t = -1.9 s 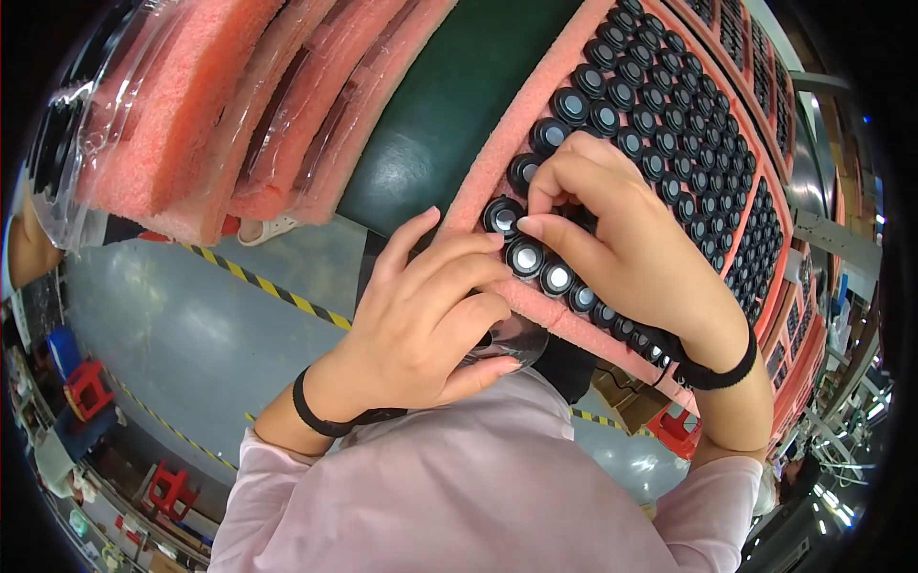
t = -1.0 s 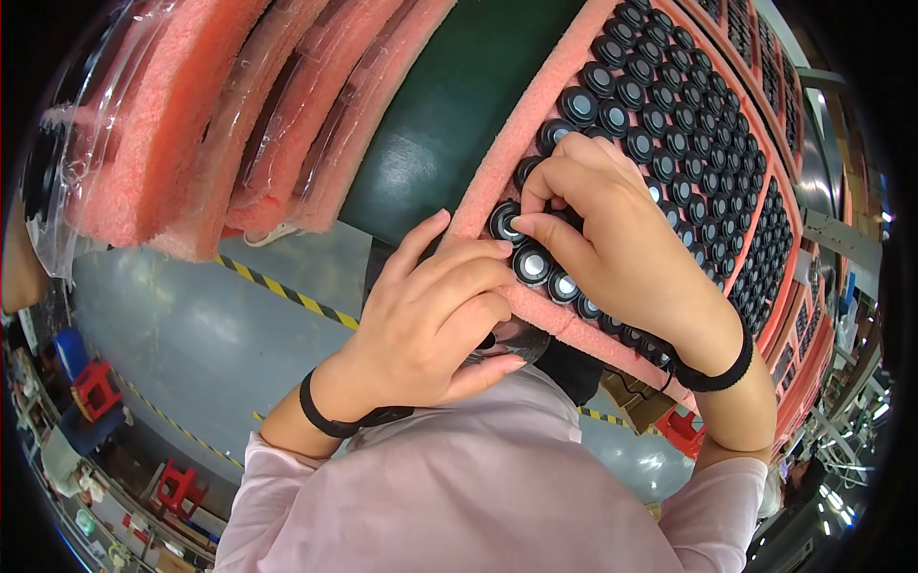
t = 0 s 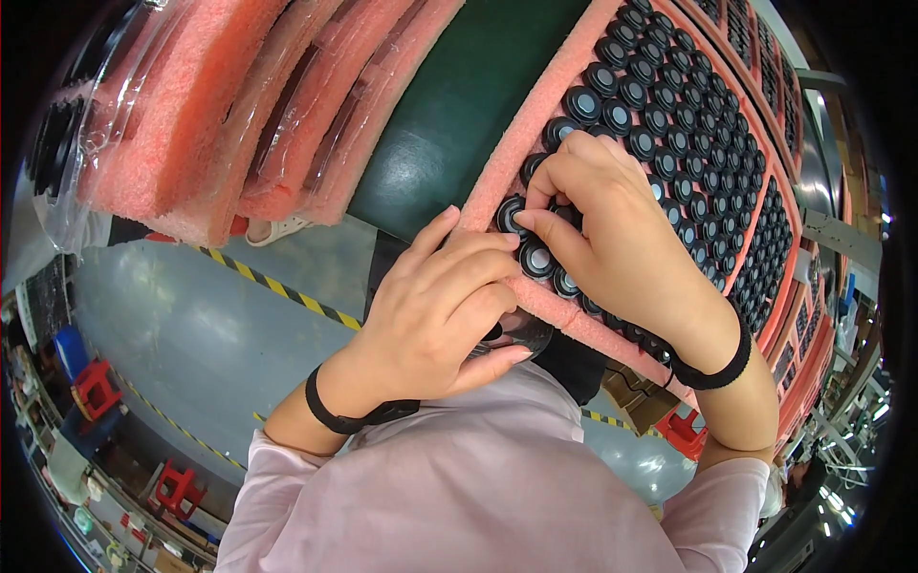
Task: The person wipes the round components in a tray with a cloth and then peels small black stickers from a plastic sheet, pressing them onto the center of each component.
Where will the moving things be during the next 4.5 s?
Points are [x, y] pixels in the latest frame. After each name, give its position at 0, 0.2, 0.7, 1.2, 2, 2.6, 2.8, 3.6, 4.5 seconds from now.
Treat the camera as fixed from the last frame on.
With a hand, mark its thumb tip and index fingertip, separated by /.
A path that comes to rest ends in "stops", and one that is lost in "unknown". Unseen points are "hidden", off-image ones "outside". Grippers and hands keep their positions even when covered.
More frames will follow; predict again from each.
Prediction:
clear plastic sheet of black stickers: [516, 334] [517, 336] [519, 351] [529, 369] [538, 394] [539, 389] [530, 381] [542, 367] [546, 364]
small round black sticker: hidden hidden hidden hidden hidden [534, 393] [537, 365] [544, 255] [538, 253]
left hand: [511, 350]/[507, 300] [513, 351]/[505, 302] [510, 375]/[491, 325] [519, 397]/[514, 336] [518, 415]/[512, 378] [518, 420]/[508, 380] [512, 417]/[498, 374] [523, 381]/[498, 339] [523, 378]/[495, 337]
right hand: [538, 214]/[550, 204] [539, 206]/[556, 197] [563, 283]/[574, 257] [524, 387]/[538, 345] [553, 394]/[564, 395] [543, 394]/[563, 395] [550, 400]/[563, 407] [555, 252]/[563, 231] [549, 248]/[561, 232]

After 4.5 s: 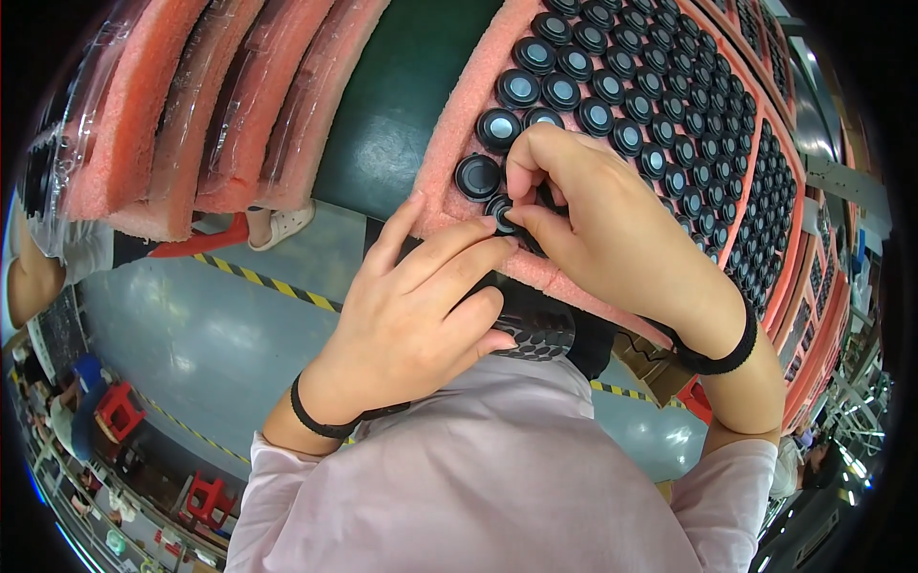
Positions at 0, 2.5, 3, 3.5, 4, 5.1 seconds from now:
clear plastic sheet of black stickers: [534, 332] [545, 369] [543, 378] [561, 365] [559, 348] [556, 339]
left hand: [512, 349]/[476, 308] [506, 375]/[488, 350] [507, 395]/[497, 362] [514, 390]/[508, 347] [529, 376]/[536, 328] [533, 363]/[537, 321]

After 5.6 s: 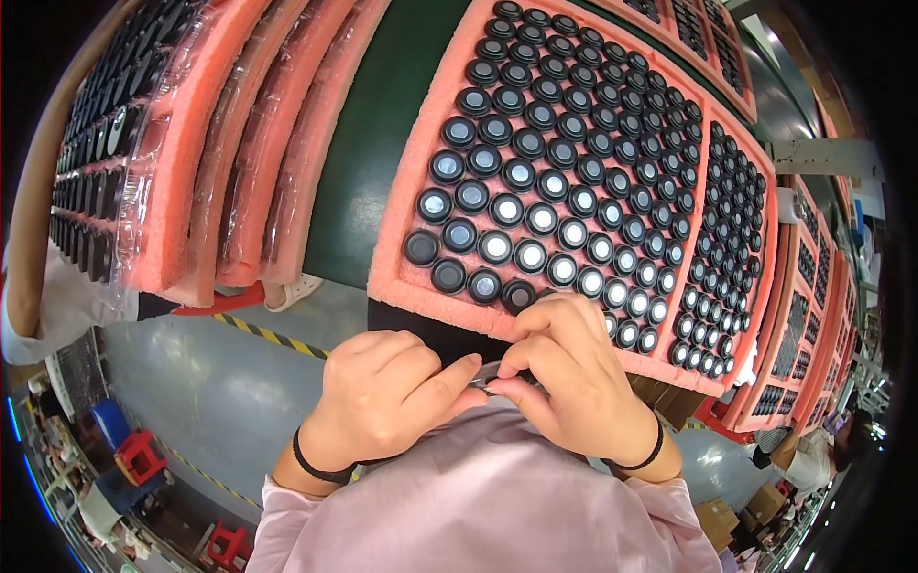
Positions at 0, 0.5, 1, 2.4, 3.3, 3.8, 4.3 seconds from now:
clear plastic sheet of black stickers: [488, 378] [470, 377] [496, 397] [502, 385] [530, 384] [516, 381] [514, 381]
small round black sticker: hidden [488, 364] [488, 286] stops
left hand: [478, 399]/[471, 361] [460, 389]/[447, 352] [485, 398]/[468, 363] [485, 388]/[467, 358] [495, 398]/[500, 363] [482, 393]/[503, 367] [480, 394]/[502, 369]
right hand: [500, 387]/[511, 369] [498, 391]/[509, 378] [498, 291]/[511, 283] [497, 285]/[510, 275] [525, 403]/[542, 370] [527, 393]/[539, 378] [523, 393]/[535, 379]

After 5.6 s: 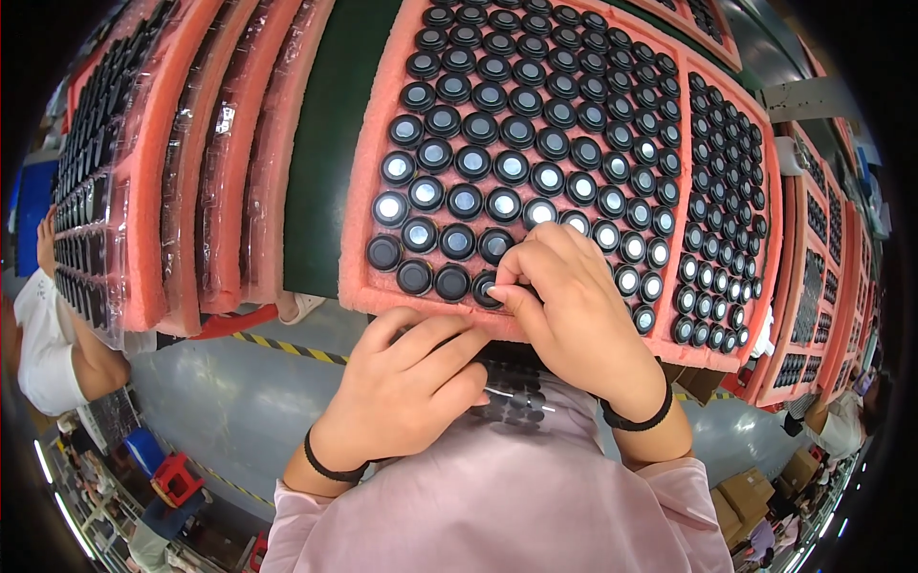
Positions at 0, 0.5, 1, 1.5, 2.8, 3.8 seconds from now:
clear plastic sheet of black stickers: [511, 395] [512, 390] [512, 389] [514, 388] [528, 385] [516, 374]
left hand: [483, 396]/[465, 375] [486, 386]/[466, 367] [490, 381]/[468, 367] [491, 386]/[471, 365] [495, 390]/[502, 364] [492, 382]/[503, 354]
right hand: [504, 290]/[516, 280] [499, 288]/[513, 280] [497, 287]/[512, 279] [520, 295]/[532, 283] [529, 397]/[542, 378] [527, 378]/[532, 364]

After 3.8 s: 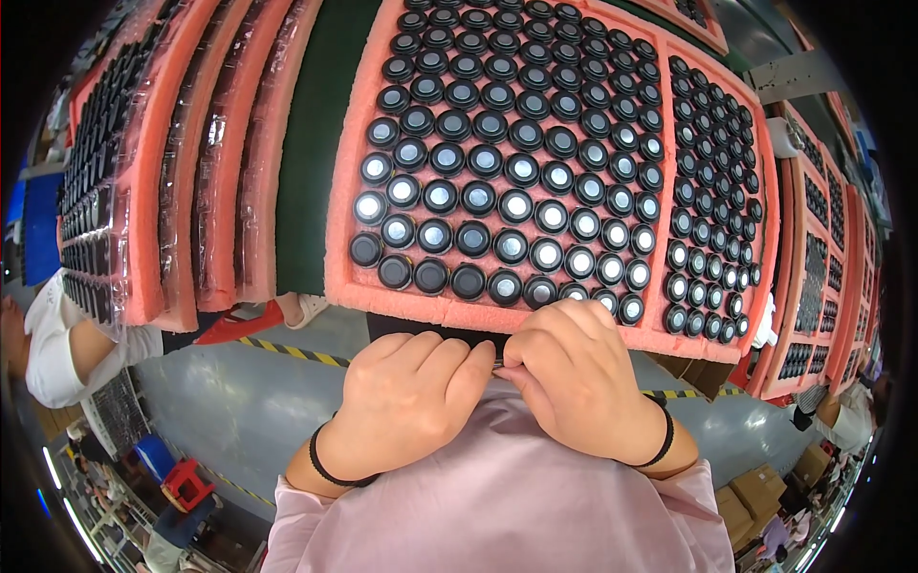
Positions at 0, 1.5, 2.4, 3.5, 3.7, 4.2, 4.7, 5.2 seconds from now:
clear plastic sheet of black stickers: [499, 367] [522, 384] [528, 379] stops
left hand: [475, 375]/[484, 347] [492, 388]/[485, 362] [501, 385]/[488, 361] [488, 382]/[486, 362] [498, 388]/[492, 367] [508, 395]/[498, 374] [505, 392]/[495, 371] [506, 389]/[492, 365]
right hand: [512, 372]/[513, 357] [525, 294]/[536, 282] [519, 289]/[528, 281] [546, 386]/[556, 364] stops

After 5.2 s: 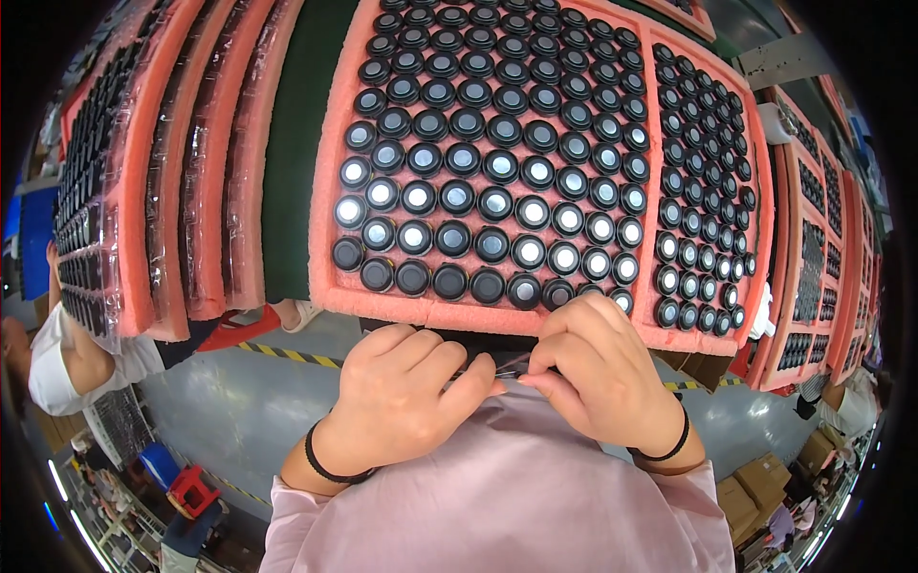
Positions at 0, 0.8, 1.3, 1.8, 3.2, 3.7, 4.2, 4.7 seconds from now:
clear plastic sheet of black stickers: [512, 372] [534, 393] [537, 392] [538, 391] [543, 397] [543, 398] [526, 395] [525, 393]
left hand: [494, 388]/[478, 364] [524, 390]/[500, 365] [525, 390]/[499, 366] [525, 389]/[499, 365] [516, 410]/[510, 376] [519, 407]/[514, 382] [522, 401]/[515, 374] [518, 399]/[508, 378]
right hand: [529, 380]/[542, 364] [539, 292]/[550, 284] [536, 291]/[550, 283] [533, 290]/[547, 281] [530, 414]/[546, 388] [527, 414]/[547, 387] [528, 404]/[546, 384] [526, 400]/[543, 382]

